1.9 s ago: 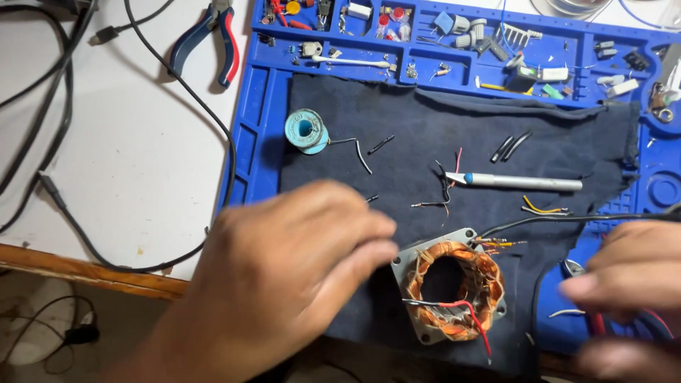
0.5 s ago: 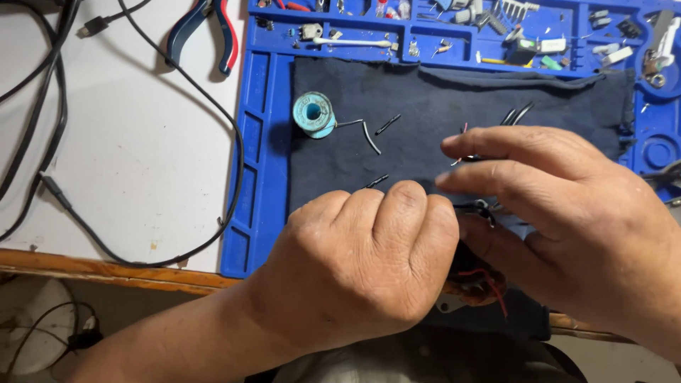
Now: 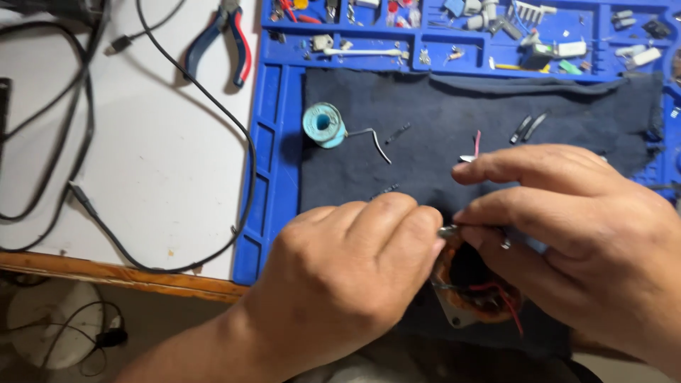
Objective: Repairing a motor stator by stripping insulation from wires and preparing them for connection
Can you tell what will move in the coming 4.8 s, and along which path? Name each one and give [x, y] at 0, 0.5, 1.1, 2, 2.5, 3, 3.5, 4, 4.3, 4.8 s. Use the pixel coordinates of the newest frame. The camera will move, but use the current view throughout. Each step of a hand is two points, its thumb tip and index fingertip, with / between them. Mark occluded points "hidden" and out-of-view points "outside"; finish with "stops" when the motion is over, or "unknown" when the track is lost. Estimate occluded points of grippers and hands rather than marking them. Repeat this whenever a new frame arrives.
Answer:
short black wire: [492, 231] [522, 234] [517, 235] [492, 241] [493, 242] [494, 247] [494, 254] [496, 255] [497, 255] [478, 241]
black heat-shrink sleeve: [387, 190] [396, 199] [404, 207] [421, 234] [430, 235] [438, 235] [442, 236] [451, 240] [445, 237] [435, 233]
left hand: [443, 228]/[424, 228] [362, 168]/[376, 175] [390, 209]/[395, 209] [404, 235]/[415, 231] [411, 234]/[421, 235] [428, 238]/[428, 230] [429, 238]/[429, 243] [439, 242]/[440, 239] [439, 243]/[441, 240] [427, 240]/[422, 222]
right hand: [477, 229]/[470, 222] [476, 234]/[466, 223] [469, 236]/[459, 226] [466, 237]/[455, 232] [460, 244]/[456, 234] [464, 242]/[451, 232] [466, 247]/[456, 233] [464, 244]/[454, 237] [469, 243]/[455, 239] [462, 240]/[454, 227]

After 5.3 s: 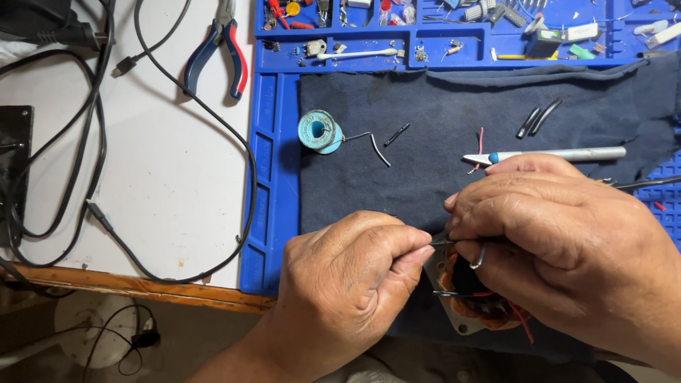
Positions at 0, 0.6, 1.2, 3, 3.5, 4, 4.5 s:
short black wire: [480, 251] [477, 252] [482, 249] [423, 188] stops
red wire with black end: [507, 301] [507, 301] hidden [485, 299] [463, 248] [447, 211] [444, 223]
black heat-shrink sleeve: [439, 243] [444, 242] [434, 242] [411, 216] stops
left hand: [426, 245]/[421, 240] [430, 247]/[432, 241] [410, 243]/[410, 243] [433, 301]/[421, 281] [406, 253]/[405, 243] [391, 233]/[371, 243] [462, 249]/[459, 232]

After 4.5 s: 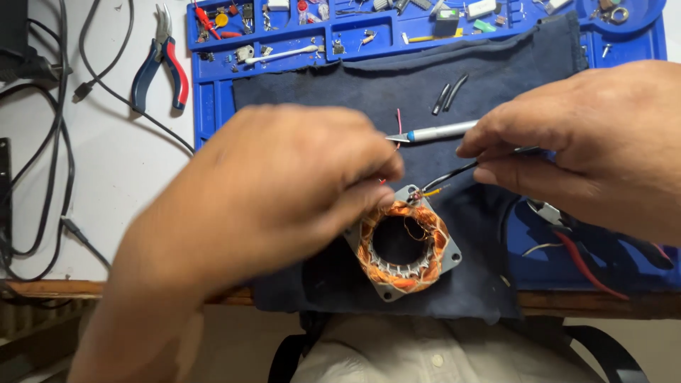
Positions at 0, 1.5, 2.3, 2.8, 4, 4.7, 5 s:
copper-wound motor stator: [402, 245] [402, 245] [402, 245] [410, 262] [413, 258] [418, 261] [418, 262]
red wire with black end: [383, 182] [394, 169] hidden hidden hidden hidden hidden
black heat-shrink sleeve: hidden hidden [459, 119] [444, 176] [428, 172] [415, 180] [413, 180]
left hand: [383, 197]/[382, 183] [319, 100]/[319, 105] [451, 157]/[445, 148] [422, 205]/[422, 205] [426, 192]/[420, 204] [438, 192]/[428, 198] [436, 188]/[421, 197]
right hand: [477, 167]/[462, 145] [503, 120]/[489, 93] [524, 124]/[525, 98] [482, 180]/[478, 166] [491, 175]/[476, 164] [482, 186]/[465, 169] [468, 186]/[456, 173]

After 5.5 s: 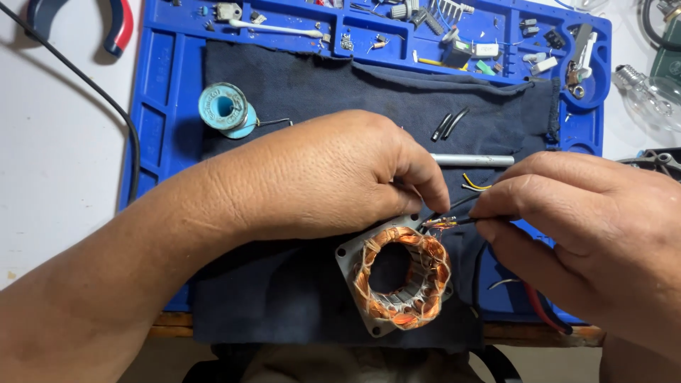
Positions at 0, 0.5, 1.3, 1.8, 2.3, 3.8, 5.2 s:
black heat-shrink sleeve: [466, 220] [464, 225] [478, 229] [469, 232] [459, 235] [453, 236] [452, 236]
left hand: [410, 201]/[444, 213] [424, 223]/[441, 232] [430, 209]/[460, 215] [457, 257]/[470, 246] [431, 202]/[456, 215] [426, 219]/[452, 228] [430, 234]/[440, 238]
right hand: [484, 223]/[478, 210] [478, 227]/[478, 216] [481, 229]/[484, 222] [479, 230]/[482, 229] [476, 233]/[477, 228] [460, 237]/[457, 228] [468, 240]/[464, 234]

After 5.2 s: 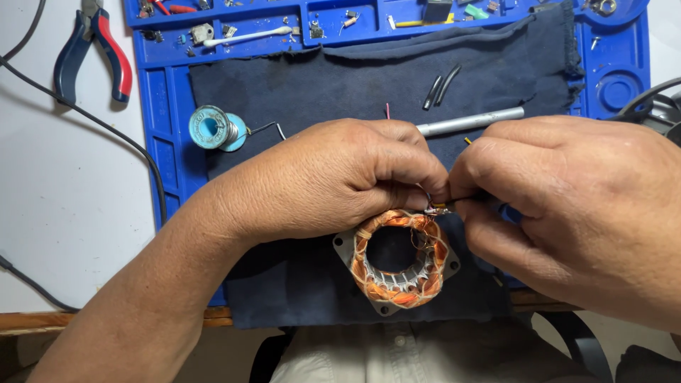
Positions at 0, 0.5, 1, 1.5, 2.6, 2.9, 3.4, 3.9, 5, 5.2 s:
left hand: [428, 203]/[441, 205] [428, 201]/[435, 207] [430, 201]/[434, 208] [431, 201]/[436, 208] [422, 175]/[421, 194] [448, 204]/[435, 207] [422, 189]/[426, 202] [399, 190]/[412, 205] [421, 182]/[446, 184] [411, 181]/[436, 182]
right hand: [471, 203]/[466, 197] [464, 202]/[458, 194] [466, 208]/[459, 177] [479, 197]/[484, 186] [460, 210]/[452, 172] [453, 214]/[447, 189] [447, 204]/[447, 198] [447, 202]/[445, 195] [457, 220]/[439, 199] [449, 225]/[433, 209]

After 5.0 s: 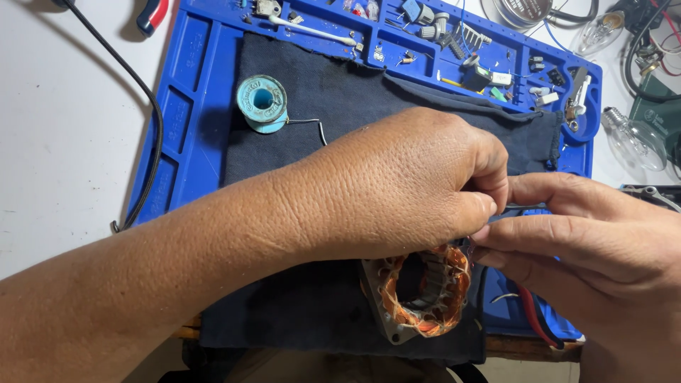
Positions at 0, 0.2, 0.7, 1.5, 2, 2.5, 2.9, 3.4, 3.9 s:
copper-wound motor stator: [419, 287] [419, 285] [429, 292] [447, 293] [427, 293] [425, 291] [433, 292] [443, 305] [446, 299]
left hand: [475, 215]/[488, 223] [465, 212]/[476, 220] [460, 223]/[428, 218] [464, 253]/[471, 237] [482, 248]/[476, 251] [462, 274]/[457, 272] [449, 262]/[446, 260] [465, 264]/[462, 264] [453, 249]/[452, 256]
right hand: [484, 258]/[477, 235] [478, 262]/[470, 243] [457, 257]/[463, 235] [472, 242]/[434, 206] [435, 243]/[425, 233] [445, 236]/[425, 237] [470, 274]/[431, 232] [452, 277]/[451, 252] [454, 266]/[447, 251]

